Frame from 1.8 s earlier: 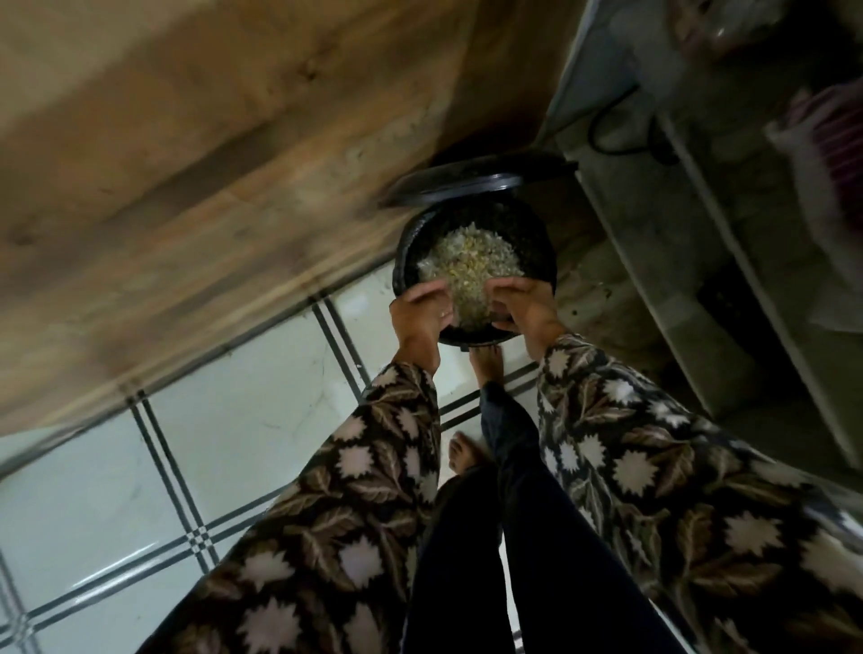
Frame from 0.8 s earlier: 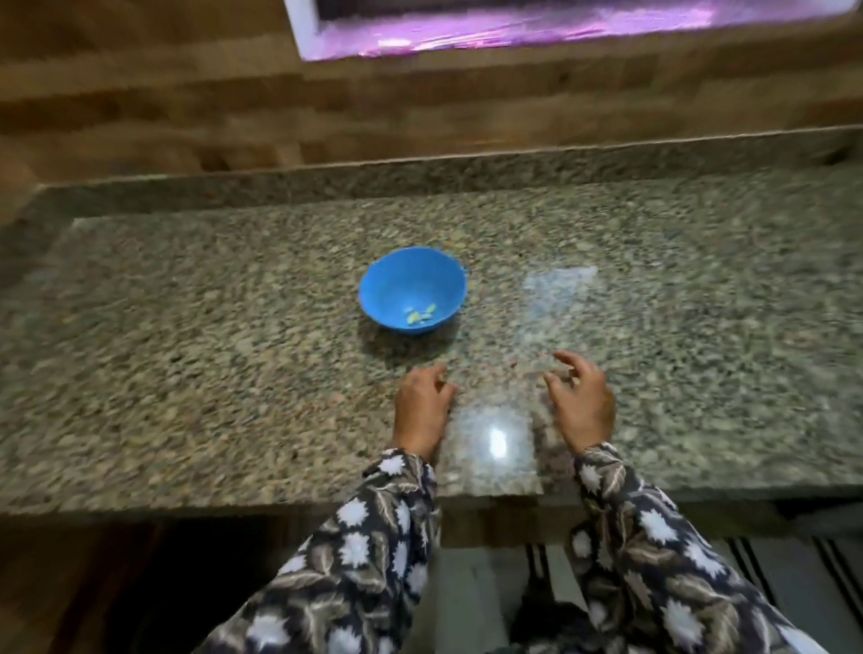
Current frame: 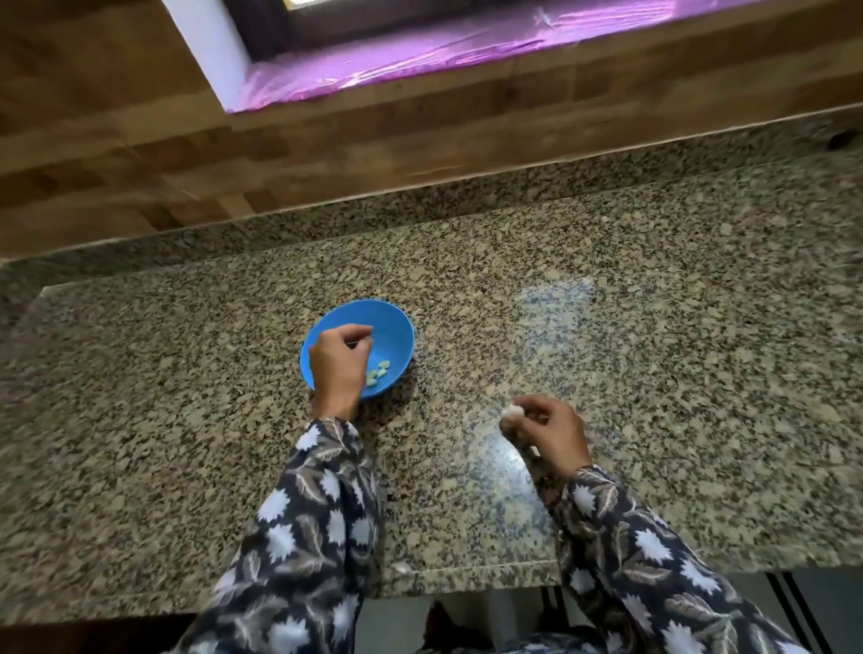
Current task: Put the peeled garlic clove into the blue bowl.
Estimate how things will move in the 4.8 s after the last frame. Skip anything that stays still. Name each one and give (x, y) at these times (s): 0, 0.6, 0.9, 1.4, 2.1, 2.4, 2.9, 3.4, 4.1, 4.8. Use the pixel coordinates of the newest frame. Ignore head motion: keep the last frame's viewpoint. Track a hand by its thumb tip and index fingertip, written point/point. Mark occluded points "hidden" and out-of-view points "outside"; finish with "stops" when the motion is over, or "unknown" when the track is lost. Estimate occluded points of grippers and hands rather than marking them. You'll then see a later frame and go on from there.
garlic bulb: (514, 413) (470, 409) (465, 416) (466, 423) (482, 423) (535, 420) (535, 428) stops
small garlic clove: hidden hidden hidden hidden (467, 419) hidden hidden hidden hidden (459, 450)
left hand: (369, 339)/(367, 330) (463, 416)/(466, 400) (464, 422)/(465, 407) (467, 422)/(472, 413) (462, 420)/(476, 420) (437, 430)/(436, 429) (430, 425)/(433, 428) (447, 449)/(446, 450) (444, 435)/(443, 435) (451, 454)/(459, 460)
right hand: (507, 415)/(513, 400) (470, 419)/(472, 402) (467, 428)/(472, 399) (469, 436)/(475, 413) (483, 430)/(491, 405) (533, 420)/(537, 397) (526, 432)/(532, 379) (448, 471)/(456, 420) (452, 458)/(452, 421) (462, 456)/(460, 443)

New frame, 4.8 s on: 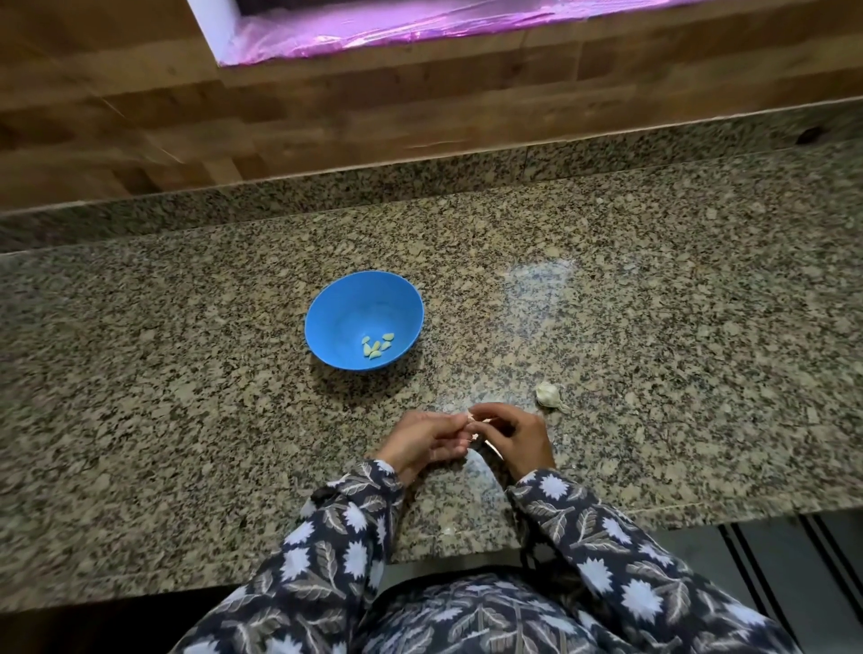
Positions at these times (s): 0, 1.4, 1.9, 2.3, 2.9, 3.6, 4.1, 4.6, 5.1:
left hand: (465, 421)/(472, 427) (467, 422)/(469, 418) (463, 416)/(470, 400) (467, 418)/(470, 406) (462, 414)/(466, 407) (461, 416)/(463, 409) (465, 417)/(470, 409) stops

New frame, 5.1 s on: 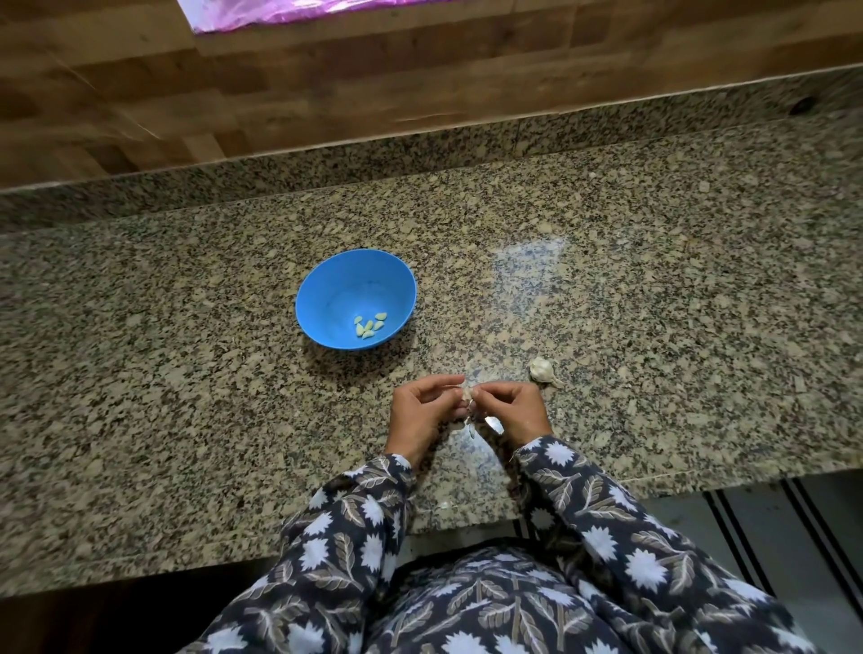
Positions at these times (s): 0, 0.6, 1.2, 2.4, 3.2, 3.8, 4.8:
garlic skin scraps: (469, 409) (487, 395) (533, 421) (385, 442) outside outside hidden
left hand: (463, 394)/(465, 381) (417, 391)/(416, 373) (473, 399)/(444, 360) (340, 497)/(343, 482) outside outside outside
right hand: (470, 394)/(468, 394) (492, 385)/(486, 389) (538, 410)/(537, 414) (387, 445)/(387, 438) outside outside outside

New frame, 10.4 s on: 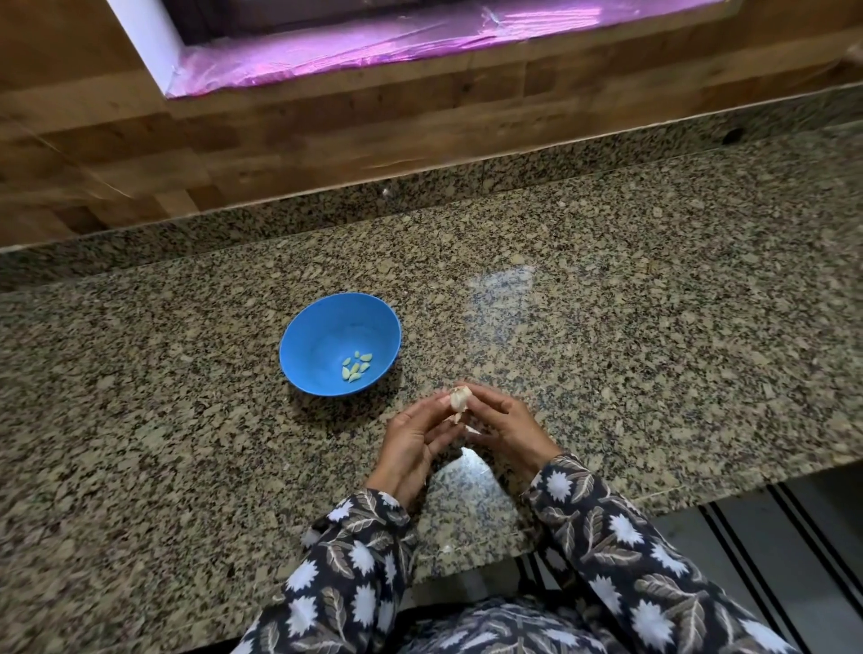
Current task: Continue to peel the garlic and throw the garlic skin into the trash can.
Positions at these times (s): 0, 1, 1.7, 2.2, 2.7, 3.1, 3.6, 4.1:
garlic bulb: (460, 399) (465, 405) (500, 394) (505, 398) stops
garlic clove: hidden hidden (443, 408) (446, 416) (449, 424) (451, 430) (456, 427) (459, 433)
left hand: (450, 402)/(456, 393) (473, 405)/(463, 403) (442, 410)/(444, 405) (441, 431)/(441, 427) (441, 421)/(440, 420) (449, 435)/(452, 432) (450, 426)/(449, 410) (454, 433)/(458, 439)
right hand: (464, 401)/(454, 381) (467, 414)/(466, 389) (497, 401)/(500, 379) (486, 413)/(492, 373) (457, 431)/(453, 401) (458, 433)/(451, 425) (464, 430)/(461, 435) (471, 451)/(460, 439)

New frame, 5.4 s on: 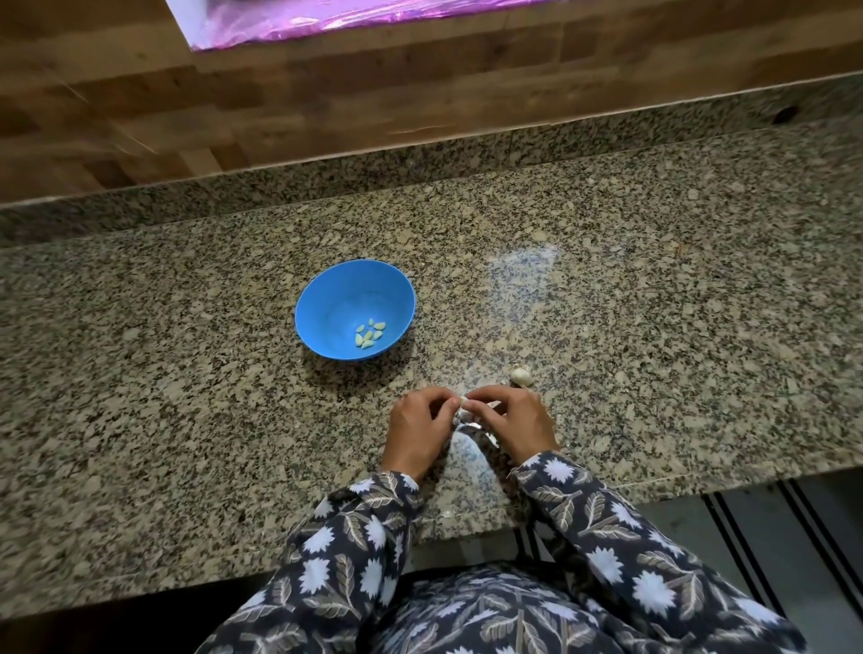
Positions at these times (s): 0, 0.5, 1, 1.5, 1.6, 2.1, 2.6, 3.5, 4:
garlic clove: (462, 401) (469, 398) (472, 392) (480, 388) (478, 388) (474, 398) (474, 399) (464, 389) (412, 386)
left hand: (454, 394)/(457, 392) (462, 397)/(464, 394) (468, 389)/(470, 398) (460, 382)/(466, 386) (457, 393)/(461, 385) (469, 399)/(465, 380) (467, 400)/(461, 387) (464, 398)/(461, 379) (407, 387)/(401, 376)
right hand: (465, 402)/(465, 395) (473, 404)/(469, 402) (475, 390)/(476, 382) (477, 392)/(478, 385) (480, 390)/(479, 385) (478, 398)/(470, 399) (480, 401)/(469, 404) (468, 396)/(464, 389) (491, 396)/(485, 386)

